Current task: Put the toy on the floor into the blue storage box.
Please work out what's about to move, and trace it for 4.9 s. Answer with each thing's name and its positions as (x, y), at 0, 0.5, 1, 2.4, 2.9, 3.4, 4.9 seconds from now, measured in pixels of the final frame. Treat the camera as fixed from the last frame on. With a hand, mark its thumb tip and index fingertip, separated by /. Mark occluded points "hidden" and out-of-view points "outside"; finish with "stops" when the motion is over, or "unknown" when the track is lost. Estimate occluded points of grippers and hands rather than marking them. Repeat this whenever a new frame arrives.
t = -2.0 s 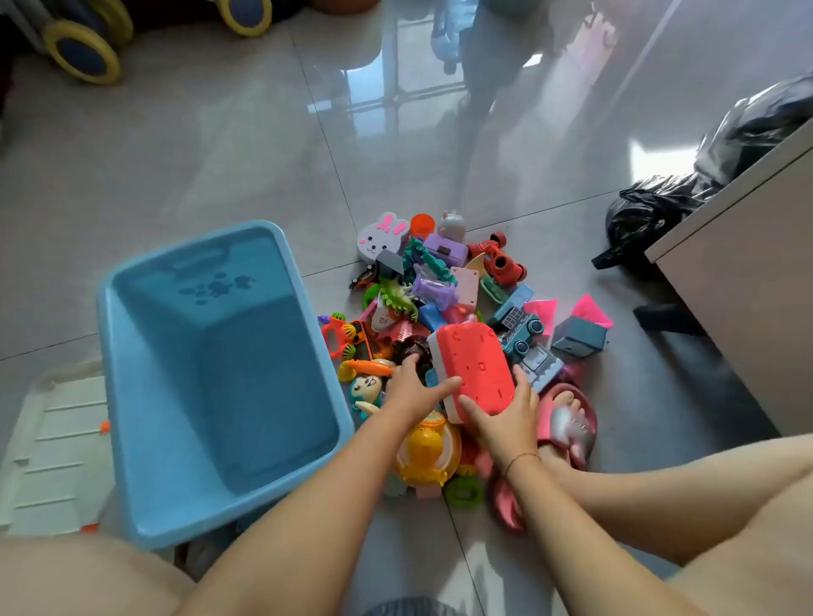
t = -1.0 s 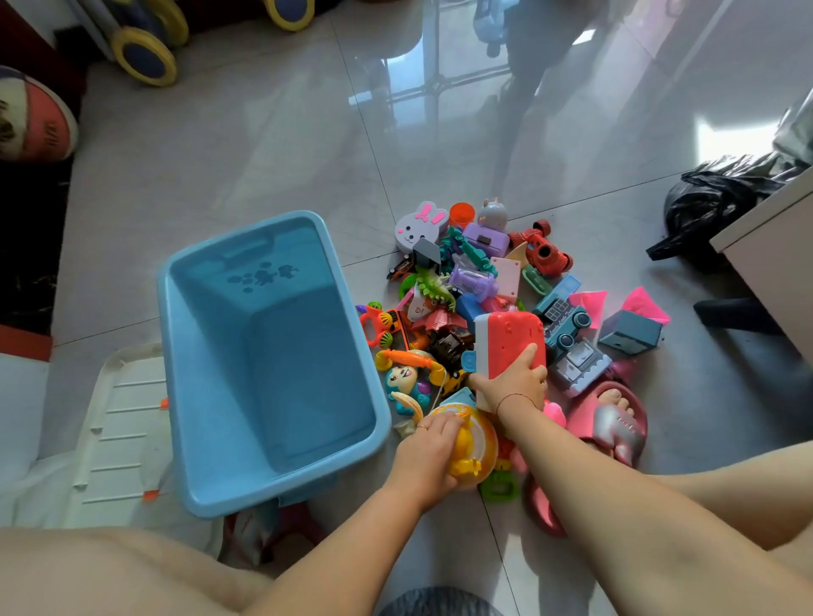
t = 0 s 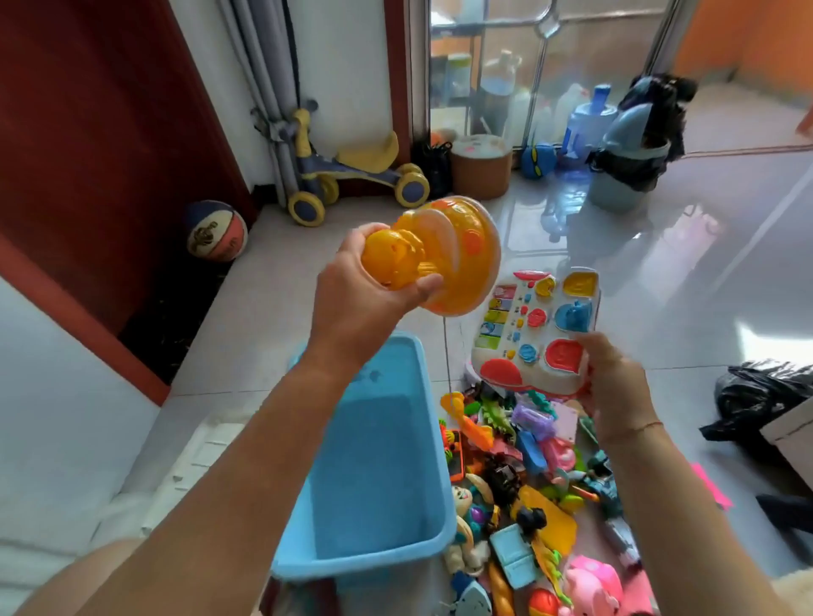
red and white toy piano: (536, 330) (422, 331) (382, 450) (367, 520) stops
yellow duck roly-poly toy: (438, 254) (335, 257) (341, 379) (360, 425) stops
teal and cream animal toy: (470, 511) (470, 511) (470, 511) (463, 494) (485, 506) (425, 390) (332, 492)
small black toy: (531, 518) (531, 518) (531, 518) (525, 525) (552, 485) (490, 422) hidden
light blue toy cabinet: (513, 555) (513, 555) (513, 555) (513, 555) (513, 555) (513, 555) (513, 574)
left hand: (448, 276)/(394, 227) (341, 267)/(286, 233) (347, 369)/(310, 360) (494, 530)/(493, 484) (511, 503)/(498, 495) (439, 397)/(429, 393) (523, 586)/(497, 509)
right hand: (572, 332)/(562, 333) (447, 324)/(444, 328) (390, 434)/(407, 428) (507, 537)/(530, 497) (532, 467)/(539, 467) (471, 415)/(478, 407) (530, 543)/(545, 529)

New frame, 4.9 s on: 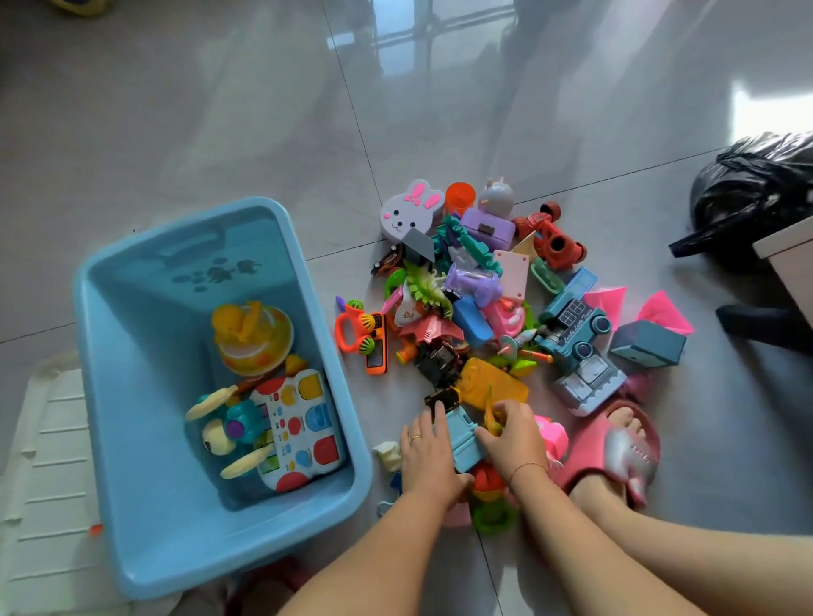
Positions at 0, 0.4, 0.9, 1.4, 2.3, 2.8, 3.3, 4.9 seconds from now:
light blue toy cabinet: (462, 439) (453, 432) (385, 344) (265, 381) stops
yellow and green toy dinosaur: (493, 417) (482, 415) (461, 315) (388, 363) (285, 430) stops
orange ball rattle with green handle: (490, 495) (490, 495) (490, 495) (490, 495) (464, 474) (486, 436) (471, 361) (239, 449)
light blue toy with ring: (413, 500) (413, 500) (413, 500) (413, 500) (420, 496) (423, 494) (398, 421) (214, 414)
toy bread loaf: (441, 487) (441, 487) (441, 487) (441, 487) (441, 487) (441, 487) (441, 487) (455, 439)
cream animal figurine: (387, 455) (387, 455) (387, 455) (387, 455) (387, 455) (387, 455) (387, 455) (415, 455)
left hand: (471, 470)/(437, 397) (457, 459)/(431, 397) (393, 416)/(300, 354) (307, 432)/(248, 393) (436, 512)/(419, 463) (447, 489)/(422, 479) (373, 433)/(374, 431) (422, 465)/(400, 430)
right hand: (476, 425)/(492, 404) (487, 405)/(492, 396) (456, 290)/(460, 287) (403, 386)/(406, 372) (447, 486)/(461, 452) (463, 432)/(482, 408) (464, 345)/(495, 324) (443, 456)/(457, 439)

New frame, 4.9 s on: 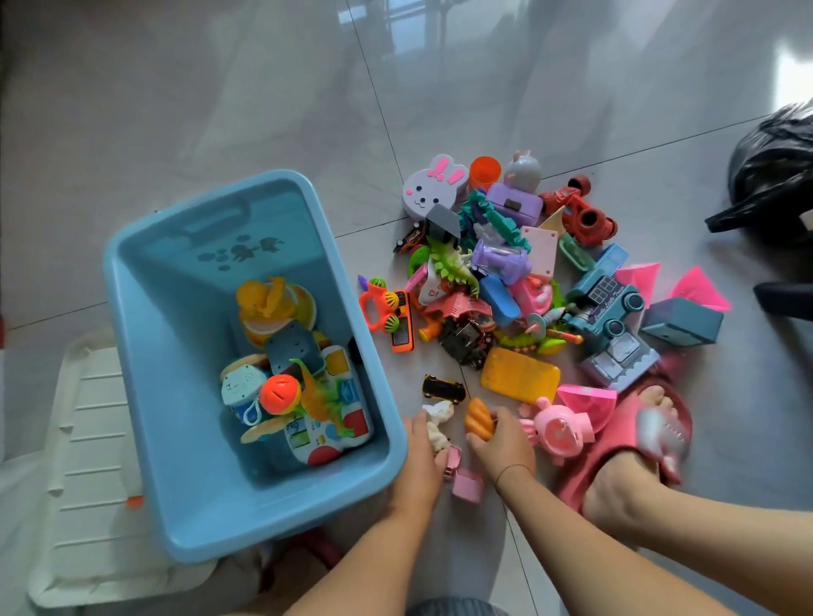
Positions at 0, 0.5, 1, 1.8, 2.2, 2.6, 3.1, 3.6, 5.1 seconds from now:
toy bread loaf: (479, 419) (465, 308) (368, 393) (368, 393) (368, 393) (368, 393) (368, 393) hidden hidden
cream animal figurine: (436, 436) (422, 320) (236, 347) (236, 347) (236, 347) (236, 347) (236, 347) (236, 347) hidden
white animal figurine: (440, 411) (440, 411) (440, 411) (456, 417) (472, 408) (230, 278) (257, 322) stops
pink cube: (466, 486) (466, 486) (466, 486) (471, 478) (500, 417) (411, 276) (364, 425) stops
pink pig toy: (559, 429) (559, 429) (559, 429) (559, 429) (559, 429) (559, 429) (559, 429) (531, 438) (307, 381)
small pink and white toy: (451, 462) (451, 462) (451, 462) (451, 462) (451, 462) (451, 462) (449, 456) (448, 451) (214, 340)
left hand: (449, 443)/(426, 408) (434, 377)/(382, 340) (430, 400)/(394, 362) (457, 427)/(446, 400) (475, 419)/(463, 402) (263, 277)/(223, 285) (509, 353)/(504, 324) (463, 471)/(448, 420) (218, 342)/(204, 337)
right hand: (469, 434)/(483, 418) (442, 331)/(468, 311) (466, 393)/(481, 381) (466, 493)/(473, 465) (503, 433)/(509, 440) (415, 308)/(415, 308) (522, 413)/(564, 377) (507, 443)/(539, 407) (283, 405)/(309, 333)

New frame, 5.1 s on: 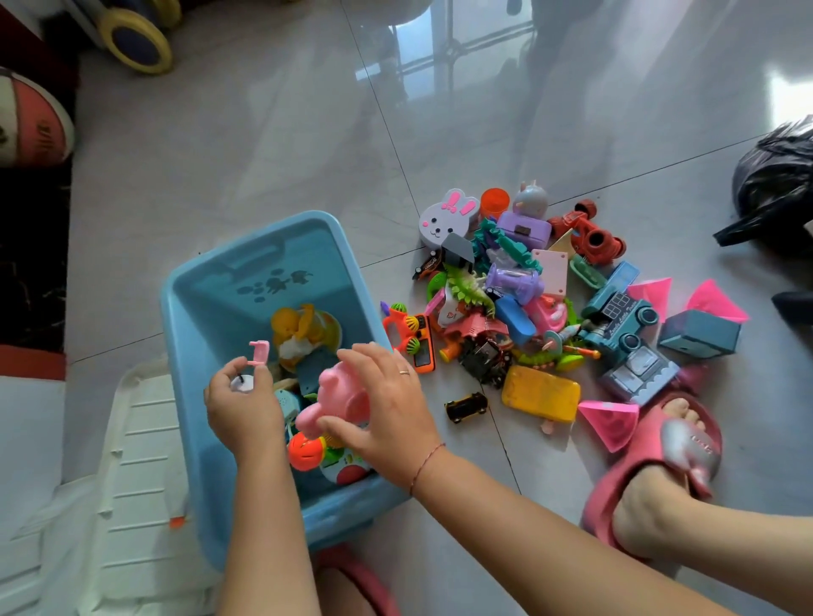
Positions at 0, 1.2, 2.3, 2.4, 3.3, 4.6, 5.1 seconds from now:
pink pig toy: (337, 398) (363, 380) stops
small pink and white toy: (252, 365) (278, 369) hidden hidden hidden hidden hidden
small yellow and black toy car: (466, 406) (465, 400) (260, 336) (247, 337) (247, 337) hidden hidden
flat yellow case: (541, 394) (528, 399) (319, 366) (297, 363) stops
red toy figure: (476, 326) (476, 326) (476, 326) (476, 326) (487, 328) hidden (225, 331)
black and red toy vehicle: (485, 359) (485, 359) (485, 359) (485, 359) (500, 372) (138, 326) (324, 303)
left hand: (258, 364)/(244, 360) (487, 410)/(460, 400) (308, 320)/(277, 317) (400, 306)/(378, 288) (479, 320)/(471, 309) unknown
right hand: (317, 417)/(339, 352) (521, 417)/(556, 388) (401, 342)/(421, 311) (459, 342)/(483, 316) (493, 376)/(509, 353) (144, 354)/(167, 285) (315, 318)/(321, 281)

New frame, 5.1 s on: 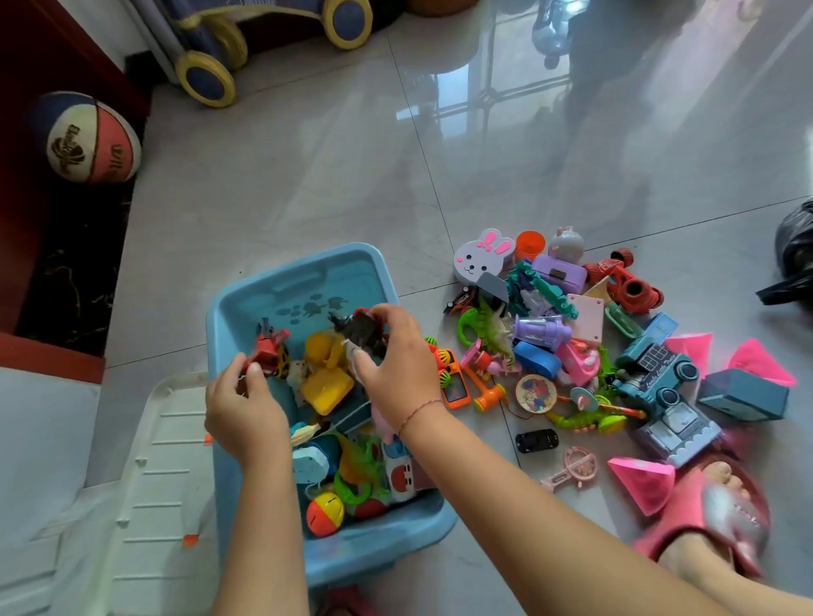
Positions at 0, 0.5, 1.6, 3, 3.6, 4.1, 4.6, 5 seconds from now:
red toy figure: (266, 352) (299, 390) (299, 390) hidden hidden hidden hidden hidden
black and red toy vehicle: (362, 333) (379, 369) (379, 369) hidden hidden hidden hidden hidden
orange toy hammer: (485, 392) hidden (495, 366) (295, 379) stops
rattle drum with stick: (536, 394) hidden (548, 356) (368, 343) stops
small black toy car: (536, 441) (536, 441) (536, 441) (541, 443) (527, 410) (244, 367) (280, 417) (280, 417)
green toy saxophone: (584, 419) (584, 419) (584, 419) (567, 434) (575, 397) (344, 393) (362, 461) (362, 461)
left hand: (250, 369)/(241, 357) (518, 371)/(502, 341) (510, 381)/(498, 369) (546, 452)/(525, 417) (538, 409)/(524, 399) (268, 360)/(250, 371) (505, 311)/(494, 301) (454, 355)/(415, 353)
right hand: (357, 348)/(366, 312) (513, 399)/(520, 371) (534, 363)/(558, 336) (567, 450)/(584, 413) (560, 397)/(586, 383) (344, 407)/(362, 359) (487, 367)/(493, 346) (473, 369)/(472, 329)

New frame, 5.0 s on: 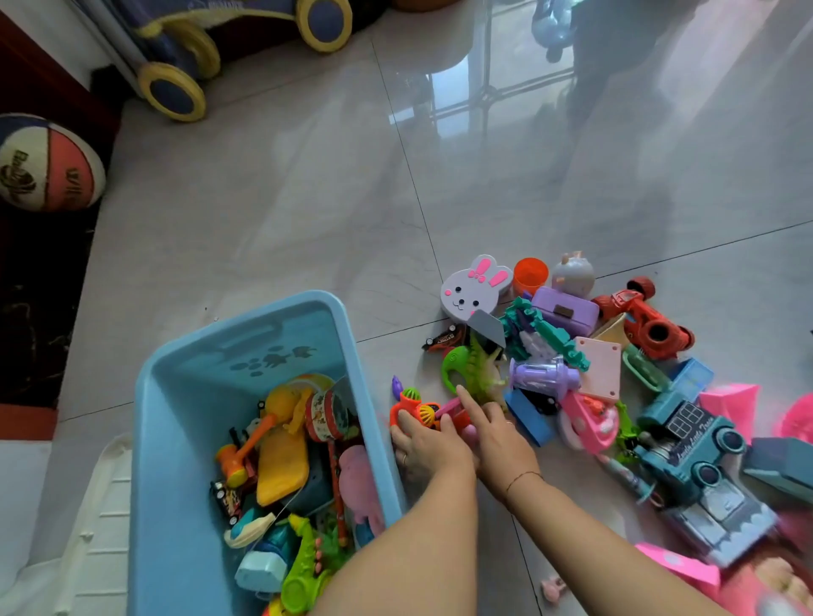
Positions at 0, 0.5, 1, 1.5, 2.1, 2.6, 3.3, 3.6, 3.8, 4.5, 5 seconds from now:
orange ring rattle with striped balls: (413, 410) (442, 414) (219, 401) (265, 388) (265, 388) (265, 388) (265, 388) (265, 388) (265, 388) (265, 388) hidden
small red and pink toy: (457, 415) (493, 427) (365, 421) (279, 573) (279, 573) (279, 573) (279, 573) (279, 573) (279, 573) (279, 573) hidden
orange toy phone: (441, 483) (441, 483) (441, 483) (441, 483) (466, 445) (414, 410) (314, 429) (314, 429) (314, 429) (314, 429) hidden
purple toy lantern: (544, 377) (544, 377) (544, 377) (544, 377) (526, 384) (542, 404) (287, 538) stops
curved blue plastic piece: (528, 415) (528, 415) (528, 415) (528, 415) (528, 415) (528, 415) (528, 415) (528, 415) (555, 471) (466, 426) (217, 454)
pink triangular toy cake slice: (591, 419) (591, 419) (591, 419) (591, 419) (591, 419) (591, 419) (591, 419) (591, 419) (573, 437) (563, 409) (284, 488)
left hand: (441, 412)/(396, 408) (460, 422)/(443, 430) (237, 437)/(197, 441) (529, 424)/(488, 388) (477, 454)/(449, 437) (448, 407)/(395, 375) (205, 448)/(186, 420) (521, 416)/(507, 376) (557, 478)/(533, 427) (466, 412)/(465, 415) (228, 448)/(211, 443)
right hand: (463, 431)/(462, 382) (481, 447)/(494, 406) (317, 503)/(357, 398) (527, 407)/(547, 354) (538, 410)/(543, 372) (542, 424)/(560, 397) (353, 457)/(368, 406) (544, 438)/(571, 392) (556, 450)/(573, 408) (527, 402)/(561, 377) (259, 501)/(275, 436)

